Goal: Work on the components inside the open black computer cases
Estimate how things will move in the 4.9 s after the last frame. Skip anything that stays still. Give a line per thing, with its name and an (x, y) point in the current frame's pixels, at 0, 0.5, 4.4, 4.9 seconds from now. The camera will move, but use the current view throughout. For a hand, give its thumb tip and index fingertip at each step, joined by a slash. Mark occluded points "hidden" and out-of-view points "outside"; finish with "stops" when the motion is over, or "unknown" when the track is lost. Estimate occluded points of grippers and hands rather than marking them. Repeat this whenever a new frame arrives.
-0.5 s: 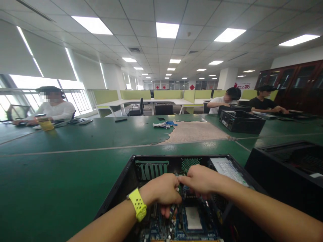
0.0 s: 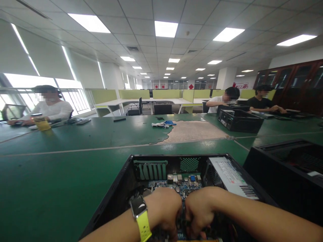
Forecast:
black computer case with perforated rear panel: (289, 178) (289, 178) (282, 177) (271, 197)
left hand: (179, 241)/(176, 218) outside/(176, 238) unknown
right hand: (199, 237)/(202, 239) outside/(204, 237) (254, 164)/(254, 156) unknown

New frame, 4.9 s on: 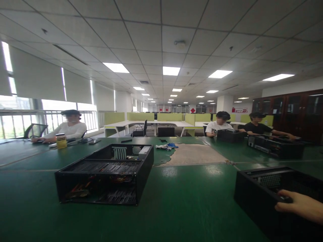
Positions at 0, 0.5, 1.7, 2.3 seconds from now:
black computer case with perforated rear panel: (248, 207) (221, 224) (218, 231) (218, 231)

